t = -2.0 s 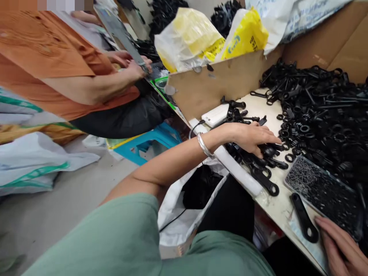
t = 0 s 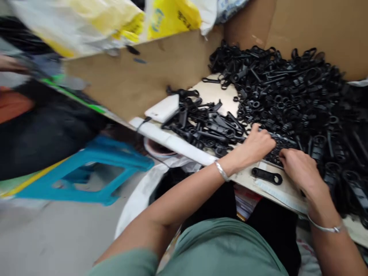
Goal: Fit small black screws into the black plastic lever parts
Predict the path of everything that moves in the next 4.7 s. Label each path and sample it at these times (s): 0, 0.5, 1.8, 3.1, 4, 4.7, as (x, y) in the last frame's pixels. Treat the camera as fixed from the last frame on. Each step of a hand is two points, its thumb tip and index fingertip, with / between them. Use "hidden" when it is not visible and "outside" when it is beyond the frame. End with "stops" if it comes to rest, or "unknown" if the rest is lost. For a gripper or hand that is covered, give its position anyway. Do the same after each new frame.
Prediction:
small black screw: hidden hidden (284, 163) (282, 165) (286, 181) (277, 181)
left hand: (269, 144)/(266, 149) (267, 141)/(271, 146) (282, 161)/(277, 152) (290, 169)/(280, 164) (268, 177)/(273, 177) (265, 179)/(270, 182)
right hand: (284, 157)/(282, 162) (289, 155)/(283, 157) (285, 164)/(287, 160) (281, 169)/(286, 165) (288, 182)/(287, 181) (280, 183)/(278, 185)

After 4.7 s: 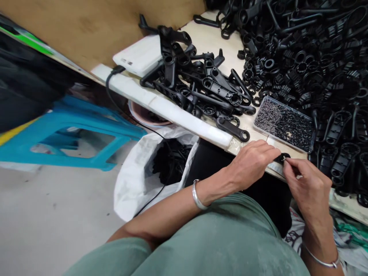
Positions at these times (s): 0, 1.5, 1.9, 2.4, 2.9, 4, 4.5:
left hand: (271, 156)/(275, 160) (271, 156)/(276, 160) (272, 156)/(277, 161) (271, 161)/(273, 165) (275, 162)/(273, 164) (274, 160)/(289, 156) (278, 167)/(291, 159)
right hand: (288, 162)/(284, 163) (287, 162)/(283, 161) (286, 158)/(283, 162) (286, 159)/(283, 162) (285, 158)/(284, 167) (294, 164)/(299, 152) (285, 160)/(290, 152)

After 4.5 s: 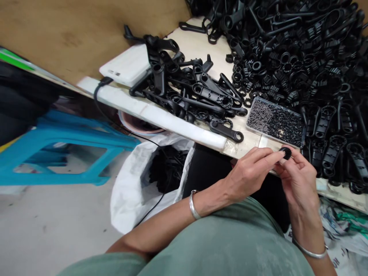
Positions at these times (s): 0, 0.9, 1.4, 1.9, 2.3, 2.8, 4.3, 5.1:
black plastic lever with ring end: (277, 156) outside (356, 147) hidden hidden hidden hidden hidden
black plastic lever with ring end: (226, 131) (226, 131) (226, 131) (226, 131) (225, 132) (258, 143) (262, 148) (265, 148)
left hand: (273, 163)/(285, 155) (268, 159)/(284, 153) (247, 142)/(252, 145) (223, 122)/(224, 125) (217, 127)/(224, 131) (244, 142)/(246, 145) (256, 150)/(255, 149) (258, 121)/(260, 130)
right hand: (279, 157)/(284, 148) outside (364, 131)/(360, 123) (313, 130)/(313, 119) (273, 140)/(269, 135) (277, 155)/(277, 137) (288, 147)/(286, 144) (280, 128)/(276, 130)

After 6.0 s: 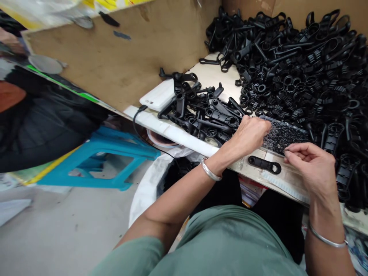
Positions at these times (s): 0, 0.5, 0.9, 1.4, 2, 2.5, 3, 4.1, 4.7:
small black screw: (285, 151) (287, 155) (285, 154) (285, 155) (283, 155) (283, 158) (279, 173) hidden hidden
left hand: (258, 132)/(263, 139) (262, 137)/(263, 146) (280, 147)/(280, 143) (285, 155)/(279, 150) (283, 158)/(278, 155) (274, 159)/(277, 157) (257, 167)/(263, 171) stops
right hand: (285, 152)/(289, 150) (287, 158)/(289, 155) (285, 156)/(288, 153) (285, 159)/(288, 155) (283, 159)/(283, 156) (285, 162)/(282, 161) (283, 175)/(280, 178) unknown

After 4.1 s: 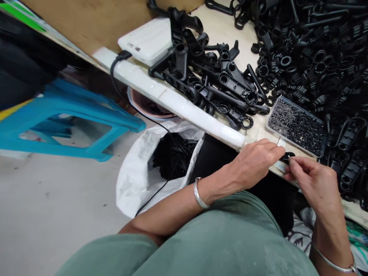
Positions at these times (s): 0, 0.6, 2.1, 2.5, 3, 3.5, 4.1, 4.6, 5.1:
black plastic lever with ring end: (282, 157) (281, 155) (281, 157) (290, 157) (290, 158) (294, 158) outside outside hidden
left hand: (268, 154)/(275, 160) (269, 153)/(275, 160) (272, 157)/(271, 166) (282, 162)/(277, 170) (282, 168)/(279, 175) (280, 166)/(284, 174) (291, 171)/(299, 171) (255, 114)/(255, 120) (253, 98)/(255, 100)

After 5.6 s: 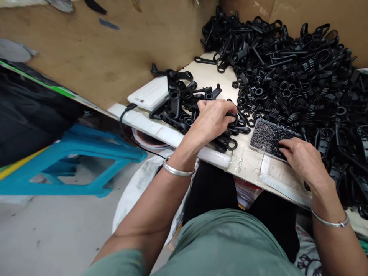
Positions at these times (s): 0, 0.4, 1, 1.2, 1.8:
black plastic lever with ring end: (229, 120) (262, 156) (255, 159) stops
left hand: (231, 116)/(235, 116) (262, 145)/(265, 153) (260, 133)/(260, 140) (265, 130)/(265, 139) (263, 131)/(267, 136)
right hand: (283, 147)/(278, 146) (283, 147)/(280, 149) (281, 146)/(280, 148) (282, 145)/(281, 148) (286, 146)/(286, 148)

